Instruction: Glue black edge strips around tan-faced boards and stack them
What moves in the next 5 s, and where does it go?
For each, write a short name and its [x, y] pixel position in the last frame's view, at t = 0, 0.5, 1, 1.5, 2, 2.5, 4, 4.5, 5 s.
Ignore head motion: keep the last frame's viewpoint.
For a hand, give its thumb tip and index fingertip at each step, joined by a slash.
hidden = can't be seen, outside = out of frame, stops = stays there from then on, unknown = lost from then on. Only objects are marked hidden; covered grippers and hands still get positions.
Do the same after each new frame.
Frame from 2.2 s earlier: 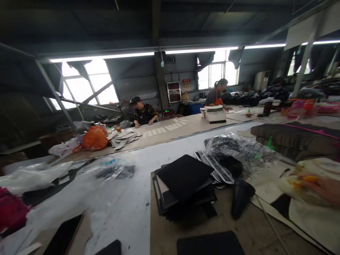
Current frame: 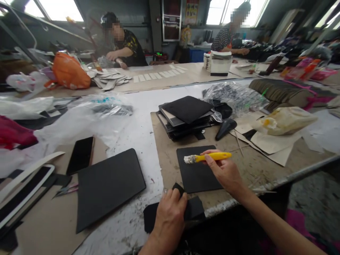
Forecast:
yellow-handled glue brush: [208, 157] [199, 153] [214, 181] [239, 182] [258, 162] [246, 157] [203, 161] [206, 177] [227, 183]
left hand: [176, 206]/[187, 194] [181, 199]/[189, 191] [183, 201]/[189, 193] [177, 206]/[188, 193] [175, 206]/[190, 193] [174, 208]/[190, 192] [175, 207]/[188, 195] [177, 205]/[188, 194] [176, 207]/[188, 195]
right hand: [206, 156]/[203, 155] [198, 151]/[197, 152] [211, 178]/[209, 178] [238, 178]/[235, 178] [254, 159]/[249, 159] [241, 153]/[237, 154] [200, 161]/[198, 160] [202, 175]/[200, 175] [222, 176]/[220, 178]

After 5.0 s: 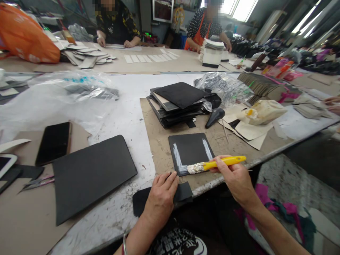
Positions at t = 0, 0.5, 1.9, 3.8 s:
yellow-handled glue brush: [217, 164] [239, 163] [264, 157] [237, 194]
left hand: [168, 190]/[180, 177] [166, 192]/[180, 177] [161, 190]/[175, 177] unknown
right hand: [213, 157]/[211, 160] [239, 157]/[236, 159] [262, 147]/[251, 153] [222, 186]/[223, 189]

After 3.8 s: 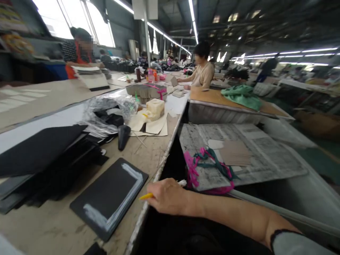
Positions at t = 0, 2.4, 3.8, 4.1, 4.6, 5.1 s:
yellow-handled glue brush: [161, 191] [191, 154] hidden [146, 169] [144, 171] [143, 171]
tan cardboard sheet: [235, 152] [161, 157] [113, 194] [119, 193] [117, 194] [117, 194]
right hand: [145, 201]/[152, 197] [174, 162]/[182, 164] unknown

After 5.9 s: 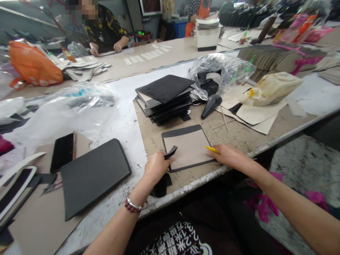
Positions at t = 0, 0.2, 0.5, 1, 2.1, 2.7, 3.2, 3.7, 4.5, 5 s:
yellow-handled glue brush: [216, 151] [214, 150] [216, 151] [215, 151] [215, 151] [228, 155] [231, 157] [219, 152] [221, 151] [222, 151]
black edge strip: [164, 174] [163, 174] [164, 175] [163, 174] [163, 175] [163, 174] [163, 173] [156, 179] [157, 183] [158, 182]
left hand: [172, 158]/[169, 160] [172, 158]/[169, 160] [172, 158]/[169, 159] [172, 158]/[169, 159] [172, 158]/[169, 161] [172, 158]/[168, 161] [172, 159]/[166, 160] [159, 175]/[167, 161] [157, 174]/[168, 162] [161, 172]/[169, 162]

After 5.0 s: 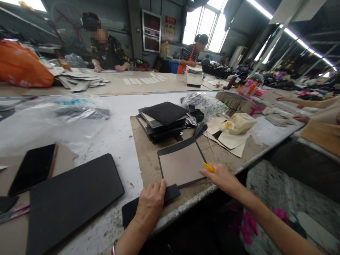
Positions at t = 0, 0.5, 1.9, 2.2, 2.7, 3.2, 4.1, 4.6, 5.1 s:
yellow-handled glue brush: [212, 170] [230, 186] [202, 192] [203, 187] [206, 190] [198, 182] [202, 196] [204, 193] [202, 191]
black square panel: [182, 163] [189, 164] [161, 171] [159, 169] [154, 170] [156, 169] [167, 174] [166, 180] [166, 179]
tan cardboard sheet: [182, 165] [188, 166] [162, 173] [159, 172] [154, 173] [157, 172] [168, 177] [166, 183] [167, 181]
black edge strip: [151, 203] hidden [117, 237] [113, 236] [117, 229] [120, 223] [128, 219] [134, 216] [140, 218]
right hand: [201, 169]/[207, 174] [211, 172]/[223, 181] [185, 179]/[197, 182] [184, 177]/[198, 183] [189, 179]/[197, 187] [182, 180]/[192, 187] [189, 180]/[202, 197] [187, 188]/[196, 192] [190, 186]/[200, 194]

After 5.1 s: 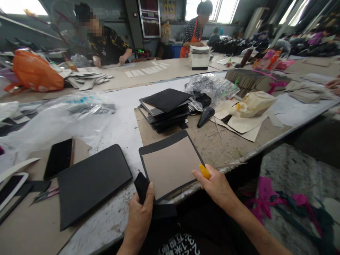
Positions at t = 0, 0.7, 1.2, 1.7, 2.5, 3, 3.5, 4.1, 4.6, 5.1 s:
yellow-handled glue brush: [207, 175] [228, 169] [232, 164] [222, 165] [203, 168] [199, 169] [225, 161] [210, 172] [192, 179] [190, 178]
black square panel: [171, 164] [180, 162] [182, 160] [179, 160] stops
tan cardboard sheet: [172, 166] [180, 164] [183, 162] [179, 162] stops
black edge strip: [147, 198] [160, 185] [161, 174] [160, 197] [168, 206] stops
left hand: [156, 184]/[155, 190] [169, 171]/[163, 188] [168, 171]/[166, 185] [154, 199]/[163, 191] [158, 200]/[169, 188] stops
right hand: [194, 170]/[205, 178] [212, 161]/[215, 169] [216, 160]/[218, 166] unknown

